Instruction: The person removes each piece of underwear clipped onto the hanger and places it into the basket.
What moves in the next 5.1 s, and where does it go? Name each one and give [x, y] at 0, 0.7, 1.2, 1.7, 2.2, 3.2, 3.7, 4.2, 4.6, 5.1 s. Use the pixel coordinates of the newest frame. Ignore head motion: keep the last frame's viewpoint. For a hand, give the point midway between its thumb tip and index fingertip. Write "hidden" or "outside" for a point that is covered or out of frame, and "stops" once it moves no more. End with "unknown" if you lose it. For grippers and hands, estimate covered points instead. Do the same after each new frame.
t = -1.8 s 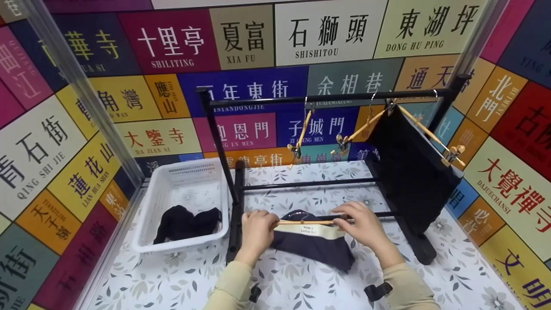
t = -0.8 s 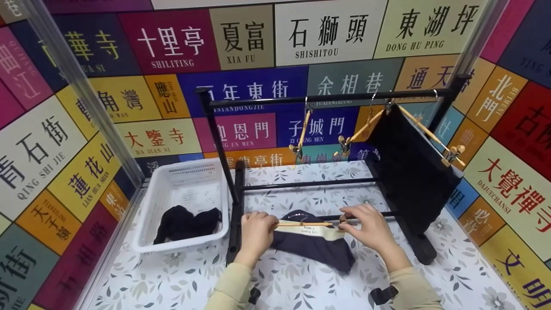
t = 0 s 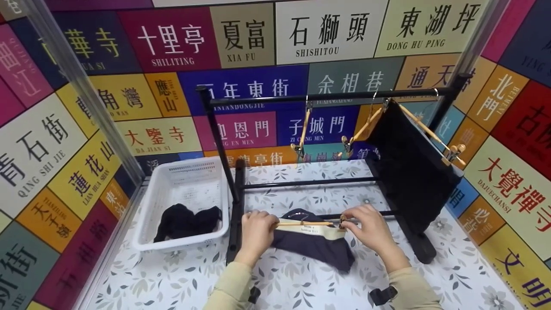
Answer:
right hand: [347, 216] [347, 214] [346, 212] [346, 210] [347, 209] [347, 209] [346, 209] [343, 209] [337, 210] [330, 214]

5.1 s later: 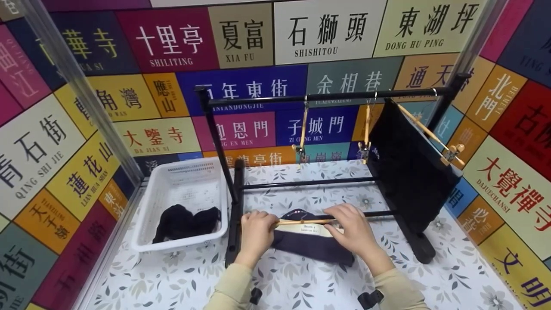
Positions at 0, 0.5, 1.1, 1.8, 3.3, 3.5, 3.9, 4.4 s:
wooden clip hanger: [303, 221] [303, 222] [305, 224] [307, 225] [333, 223] stops
left hand: [282, 218] [284, 219] [285, 220] [289, 221] [304, 227] [305, 229] [308, 235] [310, 235]
right hand: [329, 214] [327, 217] [327, 220] [329, 220] [357, 225] stops

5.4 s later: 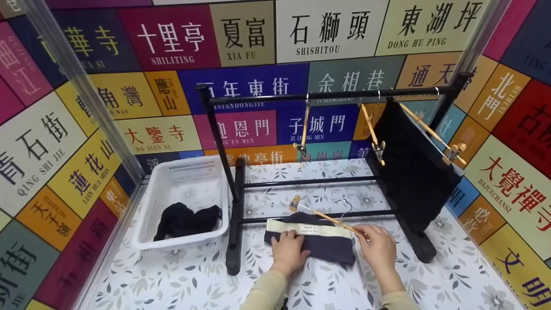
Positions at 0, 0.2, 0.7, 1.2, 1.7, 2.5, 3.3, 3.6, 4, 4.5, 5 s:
navy underwear with cream waistband: [313, 240] [312, 240] [312, 242] [313, 246] [313, 246] [309, 244] [301, 245] [287, 234] [275, 220] [254, 205] [229, 198]
wooden clip hanger: [336, 222] [336, 222] [336, 223] [337, 223] [338, 223] [341, 223] [344, 222] [346, 221] [348, 217] [351, 216] [352, 209]
left hand: [311, 239] [310, 239] [307, 241] [304, 238] [302, 240] [299, 234] [290, 220] [282, 210] [271, 197] [249, 179] [224, 174]
right hand: [360, 225] [360, 226] [360, 226] [360, 226] [361, 226] [364, 227] [367, 226] [368, 225] [370, 221] [371, 219] [373, 212]

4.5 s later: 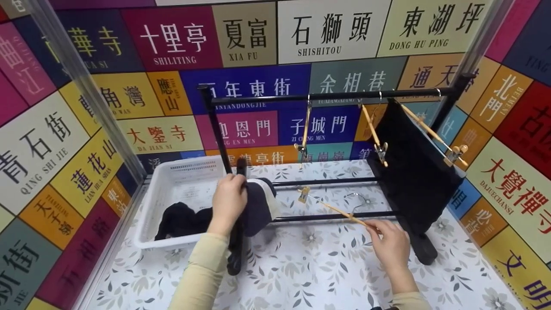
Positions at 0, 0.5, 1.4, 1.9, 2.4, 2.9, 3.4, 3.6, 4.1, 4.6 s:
navy underwear with cream waistband: [255, 205] [230, 199] [196, 201] [196, 205] [199, 214] [204, 215] [186, 211] [190, 215] stops
wooden clip hanger: [351, 217] [352, 209] [352, 194] [353, 191] [354, 190] [356, 179] [360, 169] [363, 167] [371, 163] [381, 161]
left hand: [250, 180] [225, 174] [184, 177] [181, 183] [193, 189] [205, 195] [218, 201] [223, 205] [234, 212] [245, 219]
right hand: [371, 220] [374, 213] [375, 197] [376, 194] [378, 191] [380, 181] [385, 170] [389, 168] [398, 167] [408, 165]

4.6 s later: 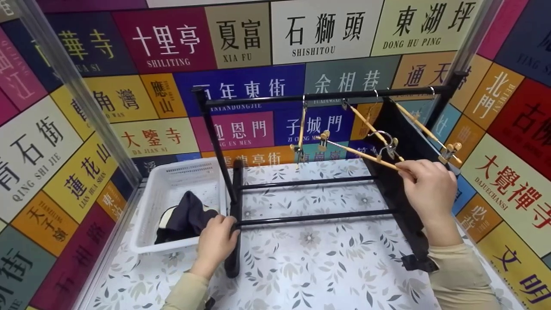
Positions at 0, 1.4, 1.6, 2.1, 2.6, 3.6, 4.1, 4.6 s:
wooden clip hanger: [377, 160] [383, 143] [380, 140] [374, 129] [366, 125] [356, 122] [354, 126] [357, 127]
left hand: [243, 221] [262, 229] [268, 230] [279, 236] [287, 238] [298, 243] [303, 240] [306, 234]
right hand: [404, 163] [411, 145] [407, 141] [402, 131] [392, 127] [380, 125] [378, 129] [381, 131]

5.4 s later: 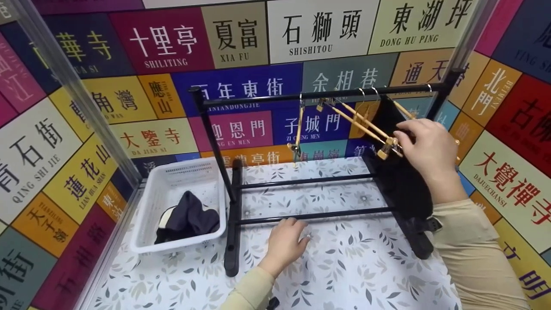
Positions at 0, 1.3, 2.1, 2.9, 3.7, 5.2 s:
wooden clip hanger with black underwear: [403, 168] [410, 162] [410, 162] [413, 165] [417, 157] [385, 193]
left hand: [312, 226] [324, 226] [332, 229] [334, 227] [336, 219] [316, 189]
right hand: [401, 125] [445, 130] [447, 137] [454, 137] [464, 134] [421, 177]

